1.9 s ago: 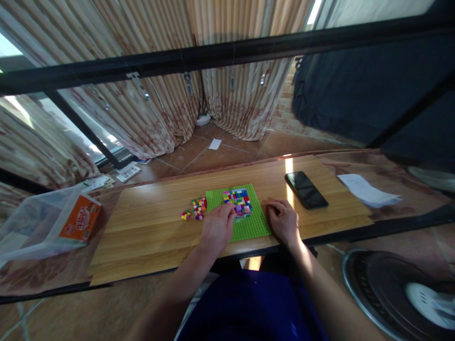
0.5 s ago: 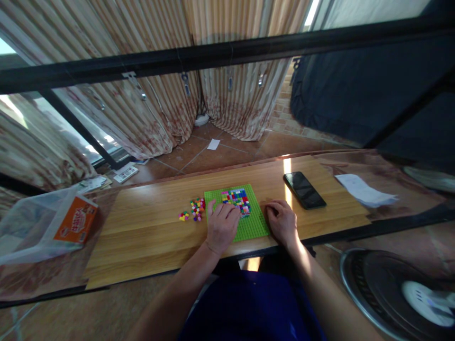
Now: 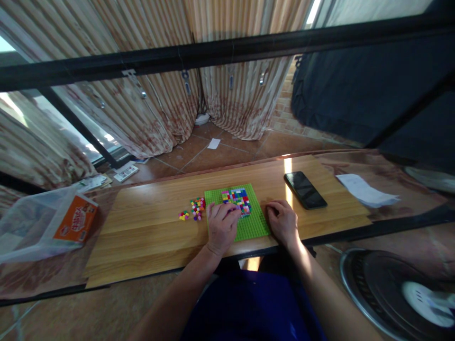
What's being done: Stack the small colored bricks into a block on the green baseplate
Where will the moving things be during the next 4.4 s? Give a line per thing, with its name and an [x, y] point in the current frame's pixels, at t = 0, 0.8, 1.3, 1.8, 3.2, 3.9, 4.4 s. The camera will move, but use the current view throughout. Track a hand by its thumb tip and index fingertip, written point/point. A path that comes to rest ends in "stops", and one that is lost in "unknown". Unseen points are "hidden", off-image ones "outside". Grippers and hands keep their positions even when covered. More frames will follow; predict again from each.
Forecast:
left hand: [239, 214]/[242, 215] [232, 220]/[238, 213] [196, 221]/[196, 217] [202, 219]/[205, 218] [240, 211]/[240, 213] [200, 219]/[197, 219] [214, 219]/[216, 218]

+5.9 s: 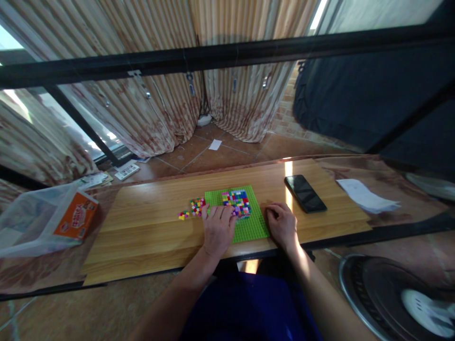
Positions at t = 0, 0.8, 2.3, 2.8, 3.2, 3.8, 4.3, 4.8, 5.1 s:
left hand: [235, 215]/[235, 211] [233, 216]/[236, 216] [187, 221]/[190, 215] [195, 221]/[199, 220] [201, 218]/[204, 217] [229, 214]/[232, 215] stops

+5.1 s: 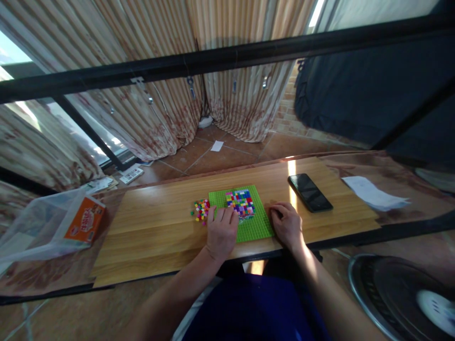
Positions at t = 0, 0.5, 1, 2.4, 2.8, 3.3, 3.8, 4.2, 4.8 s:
left hand: [235, 217]/[237, 216] [195, 221]/[198, 211] [191, 216]/[195, 214] [229, 216]/[231, 211] [232, 216]/[234, 219] [231, 217]/[233, 221] [207, 227]/[207, 216] [216, 214]/[209, 199] [198, 214]/[201, 212]
right hand: [273, 210]/[269, 209] [273, 210]/[269, 210] [273, 210]/[269, 210] [273, 210]/[269, 210] [273, 210]/[269, 210] [273, 210]/[269, 210] [271, 207]/[269, 207] [242, 194]/[241, 189] [229, 200]/[229, 194]

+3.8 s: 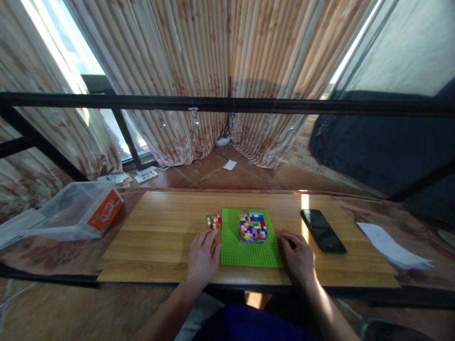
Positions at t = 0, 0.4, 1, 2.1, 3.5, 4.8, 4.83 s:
pile of small colored bricks: [214, 222] [218, 225] [209, 226] [200, 229] stops
left hand: [218, 243]/[220, 231] [227, 231]/[223, 215] [210, 227]/[213, 226] [189, 222]/[193, 215] stops
right hand: [284, 237]/[281, 236] [257, 217]/[256, 211] [244, 220]/[244, 214] [206, 229]/[202, 233] [235, 215]/[229, 215] [220, 219]/[216, 221] [217, 221]/[213, 223]

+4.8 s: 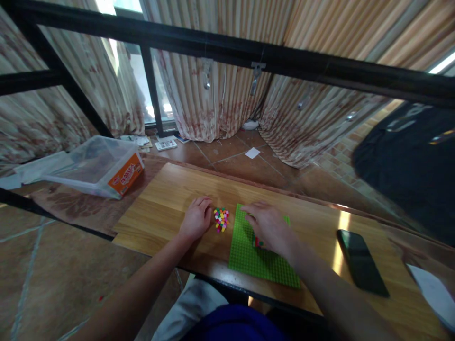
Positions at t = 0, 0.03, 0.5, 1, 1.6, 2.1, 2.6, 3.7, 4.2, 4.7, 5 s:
small red brick: hidden hidden hidden hidden [209, 193] [200, 191] hidden [268, 216] [265, 214] stops
left hand: [209, 209]/[214, 204] [209, 209]/[214, 204] [210, 210]/[215, 206] [209, 209]/[214, 207] [209, 208]/[215, 205] [197, 206]/[202, 208] [203, 201]/[206, 201] [224, 229]/[224, 227] [208, 225]/[209, 223] stops
right hand: [246, 216]/[240, 216] [242, 216]/[236, 217] [227, 214]/[227, 216] [226, 216]/[226, 217] [231, 208]/[225, 209] [204, 191]/[199, 192] [205, 204]/[199, 205] [262, 222]/[258, 222] [267, 214]/[260, 216] stops

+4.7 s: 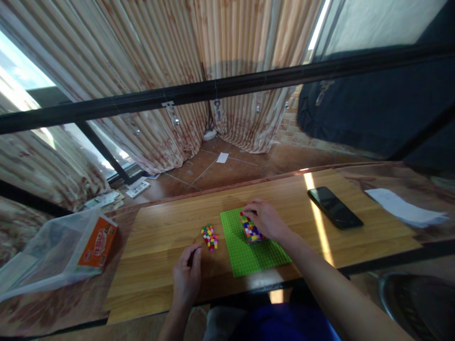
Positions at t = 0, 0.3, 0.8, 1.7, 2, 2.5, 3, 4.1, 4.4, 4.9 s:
pile of small colored bricks: [210, 237] [210, 237] [210, 237] [210, 237] [210, 237] [210, 237] [210, 237] [214, 238] [218, 241] [215, 251]
small red brick: hidden hidden [215, 239] [229, 231] [254, 209] [247, 211] stops
left hand: [200, 251]/[202, 248] [200, 251]/[202, 247] [200, 251]/[201, 244] [204, 253]/[204, 243] [205, 253]/[204, 243] [205, 253]/[205, 244] [206, 253]/[206, 244] [222, 238]/[210, 223] [222, 245]/[221, 233] [218, 255]/[220, 244]
right hand: [245, 212]/[241, 217] [244, 212]/[241, 217] [222, 242]/[214, 241] [231, 232]/[227, 234] [256, 209]/[253, 211] [249, 211]/[245, 214] [248, 212]/[244, 215] [257, 215]/[252, 212] [240, 245]/[232, 244] [224, 242]/[222, 245]

